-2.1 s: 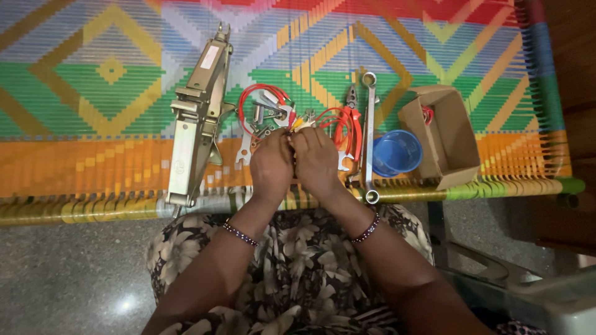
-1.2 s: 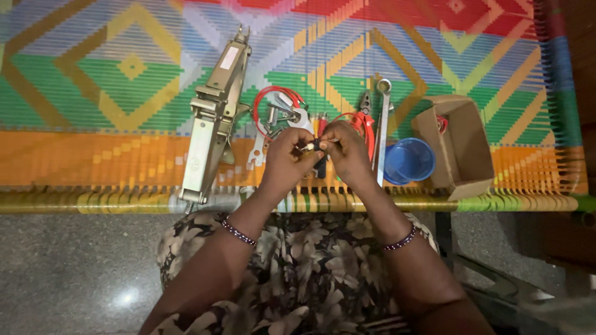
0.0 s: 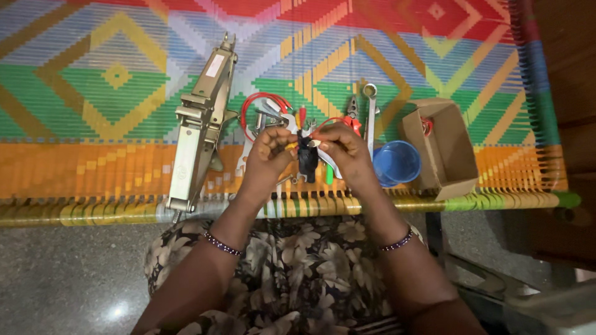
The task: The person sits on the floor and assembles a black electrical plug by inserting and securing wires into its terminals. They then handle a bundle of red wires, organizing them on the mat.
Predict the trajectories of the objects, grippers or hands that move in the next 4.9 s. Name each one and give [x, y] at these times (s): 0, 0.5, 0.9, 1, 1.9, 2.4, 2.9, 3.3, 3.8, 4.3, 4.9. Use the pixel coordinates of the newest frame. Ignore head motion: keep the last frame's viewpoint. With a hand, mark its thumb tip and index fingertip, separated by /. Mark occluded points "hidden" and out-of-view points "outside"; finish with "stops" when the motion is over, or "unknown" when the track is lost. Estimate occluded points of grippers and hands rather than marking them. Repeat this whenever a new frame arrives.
left hand: [293, 152]/[289, 133] [291, 151]/[294, 142] [292, 149]/[299, 144] [295, 152]/[301, 145] [292, 149]/[298, 144] [293, 151]/[301, 147] [293, 152]/[301, 147] [291, 155]/[303, 149] [290, 157]/[299, 145] [296, 159]/[301, 147] [293, 158]/[300, 141]
right hand: [322, 145]/[318, 140] [327, 143]/[327, 146] [335, 137]/[332, 131] [335, 136]/[334, 130] [333, 138]/[331, 126] [328, 143]/[323, 134] [333, 141]/[327, 135] [324, 152]/[316, 145] [321, 153]/[314, 146] [312, 153]/[311, 148] [311, 154]/[313, 151]

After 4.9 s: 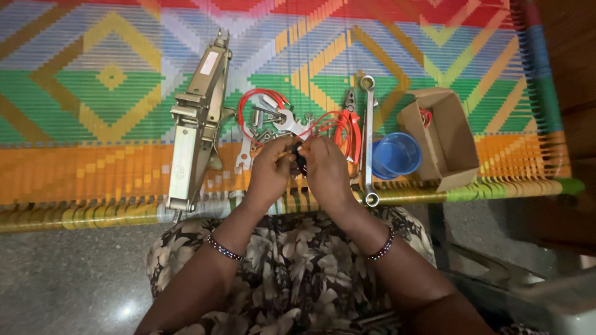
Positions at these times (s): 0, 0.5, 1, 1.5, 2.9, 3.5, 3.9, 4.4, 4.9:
coiled black cable with coloured plugs: [298, 161] [295, 156] [290, 159] [291, 162] [313, 171] [306, 175] [310, 172] [313, 161] [305, 147]
left hand: [288, 154]/[294, 137] [284, 150]/[282, 126] [281, 147]/[283, 145] [282, 151]/[284, 147] [292, 156]/[294, 153] [292, 156]/[295, 151] [300, 168]/[293, 158] [293, 159]/[292, 153] [297, 158]/[297, 153]
right hand: [305, 150]/[308, 146] [307, 154]/[299, 136] [296, 157]/[293, 144] [307, 166]/[293, 150] [315, 145]/[317, 140] [308, 144]/[309, 133] [311, 139]/[311, 128] [337, 122]/[334, 133] [312, 136]/[317, 137]

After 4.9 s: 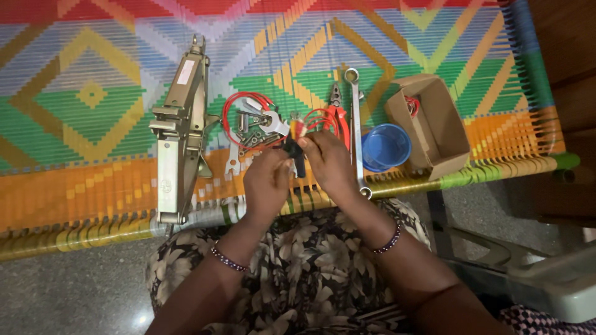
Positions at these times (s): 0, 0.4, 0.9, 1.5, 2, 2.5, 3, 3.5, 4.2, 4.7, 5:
coiled black cable with coloured plugs: [295, 151] [303, 139] [310, 153] [307, 168] [312, 169] [306, 199] [304, 197] [288, 193] [466, 120] [422, 94] [420, 103]
left hand: [288, 162]/[287, 157] [305, 170]/[301, 165] [307, 172]/[303, 168] [310, 168]/[295, 157] [299, 177]/[297, 164] [293, 192]/[299, 180] [294, 197]/[281, 157] [286, 186]/[283, 172] [277, 178]/[275, 162] [264, 167]/[262, 156] [255, 160]/[247, 149]
right hand: [301, 139]/[306, 140] [308, 137]/[324, 148] [307, 132]/[324, 143] [293, 146]/[296, 139] [287, 149]/[295, 144] [291, 168]/[287, 133] [313, 191]/[312, 173] [299, 193]/[304, 164] [448, 114]/[466, 94] [418, 99]/[428, 84] [415, 104]/[419, 93]

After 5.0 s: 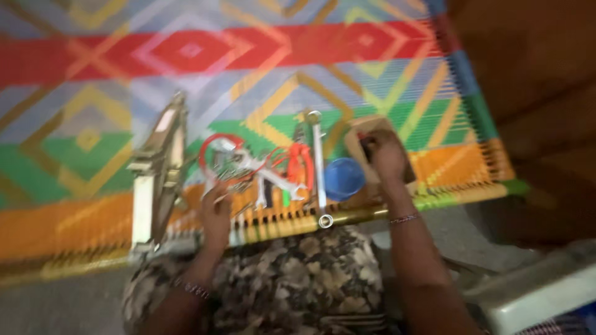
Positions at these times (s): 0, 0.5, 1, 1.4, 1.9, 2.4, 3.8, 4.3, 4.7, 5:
coiled black cable with coloured plugs: [369, 145] [374, 166] stops
red wire bundle: [238, 154] [238, 154] [253, 157] [257, 191] [252, 184] [262, 203] [237, 228] [279, 263] [275, 253] [274, 245]
left hand: [228, 198]/[221, 188] [220, 193]/[217, 186] [218, 194]/[200, 169] [234, 216]/[238, 182] [201, 264]/[213, 210] [217, 239]/[234, 231] [199, 270]/[214, 252] [264, 279]/[284, 266] [272, 279]/[287, 270] [271, 271]/[276, 258]
right hand: [372, 145]/[374, 135] [302, 184]/[307, 176] [280, 177]/[285, 164] [248, 201]/[255, 191] [291, 148]/[290, 152] [338, 190]/[333, 188] [277, 286]/[255, 272] [271, 312]/[270, 306] [287, 268]/[278, 255] [300, 264]/[277, 250]

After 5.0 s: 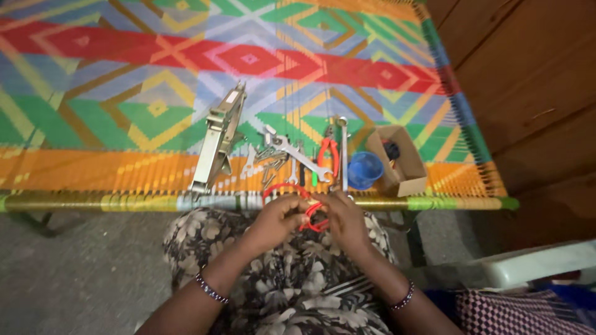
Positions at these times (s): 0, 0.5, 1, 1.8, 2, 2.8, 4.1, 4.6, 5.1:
red wire bundle: [305, 207] [311, 206] [301, 205] [219, 158] [213, 160] [331, 225] [308, 213] [304, 217] [277, 194]
left hand: [305, 219]/[310, 209] [296, 221]/[312, 200] [311, 221]/[310, 204] [151, 160]/[170, 153] [176, 172]/[189, 160] [297, 234]/[313, 229] [292, 213]/[299, 199] [293, 217]/[299, 226] [263, 189]/[276, 187]
right hand: [331, 212]/[316, 194] [337, 204]/[328, 182] [322, 214]/[315, 191] [329, 193]/[323, 178] [317, 215]/[309, 206] [377, 193]/[372, 185] [297, 231]/[302, 222] [327, 205]/[318, 192] [308, 236]/[284, 206]

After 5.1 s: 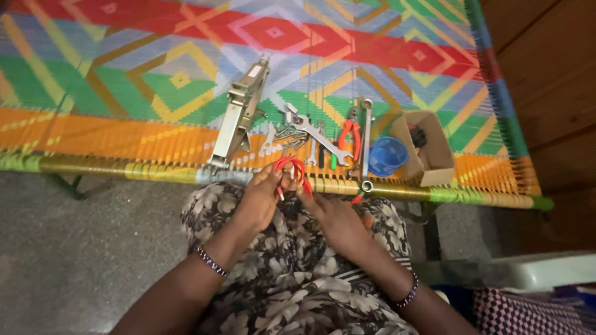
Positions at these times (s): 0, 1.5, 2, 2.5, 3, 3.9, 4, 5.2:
red wire bundle: [292, 176] [309, 200] [306, 190] [317, 197] [317, 191] [317, 195] [319, 195] [315, 191]
left hand: [278, 169]/[292, 169] [300, 188]/[310, 188] [283, 178]/[293, 177] [303, 196]/[313, 186] [294, 187]/[304, 179] [301, 193]/[312, 188] [305, 199]/[314, 188] [310, 198]/[318, 198]
right hand: [322, 220]/[300, 188] [329, 232]/[320, 235] [335, 212]/[324, 197] [325, 213]/[313, 201] [336, 194]/[333, 197] [330, 199]/[328, 200] [326, 203]/[324, 205] [327, 203]/[323, 187]

